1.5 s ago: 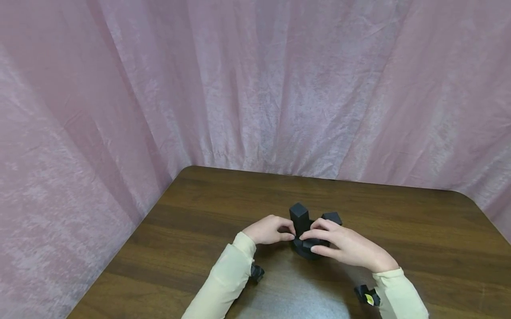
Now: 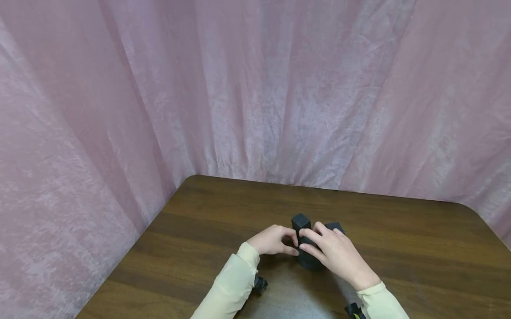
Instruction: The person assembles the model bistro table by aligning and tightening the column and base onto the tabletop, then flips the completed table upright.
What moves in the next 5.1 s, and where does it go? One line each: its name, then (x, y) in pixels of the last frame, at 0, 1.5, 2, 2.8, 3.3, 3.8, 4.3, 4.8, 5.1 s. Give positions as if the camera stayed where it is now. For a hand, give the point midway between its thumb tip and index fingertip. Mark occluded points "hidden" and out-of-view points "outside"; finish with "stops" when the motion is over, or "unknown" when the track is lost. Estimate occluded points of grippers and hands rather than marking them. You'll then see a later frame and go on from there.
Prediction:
right hand: (298, 241) (310, 234) (313, 236) (321, 242) (318, 248) (310, 254) (308, 253) (304, 250) (305, 249)

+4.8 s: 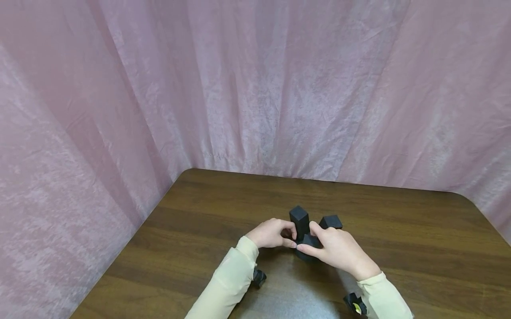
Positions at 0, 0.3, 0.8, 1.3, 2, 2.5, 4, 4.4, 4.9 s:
black round-top model table with legs: (312, 241) (312, 241) (313, 241) (313, 241) (313, 241) (313, 242) (312, 228) stops
black square table leg: (310, 245) (310, 246) (310, 245) (310, 248) (310, 247) (308, 248) (313, 212) (314, 206) (315, 206)
left hand: (292, 242) (292, 242) (293, 243) (293, 243) (293, 250) (292, 249) (297, 231) (297, 226) (297, 225)
right hand: (302, 242) (303, 242) (303, 243) (318, 257) (320, 262) (322, 263) (321, 235) (320, 232) (319, 231)

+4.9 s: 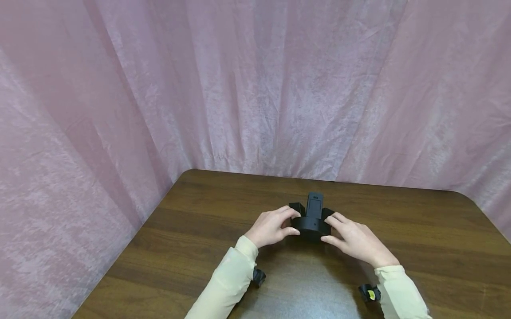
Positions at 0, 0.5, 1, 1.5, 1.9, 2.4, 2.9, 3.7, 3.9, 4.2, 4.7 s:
left hand: (297, 225) (301, 215) (301, 213) (301, 213) (300, 213) (300, 223) (301, 223) (305, 225) stops
right hand: (319, 231) (320, 220) (319, 216) (317, 215) (316, 216) (316, 213) (312, 217) (314, 214) stops

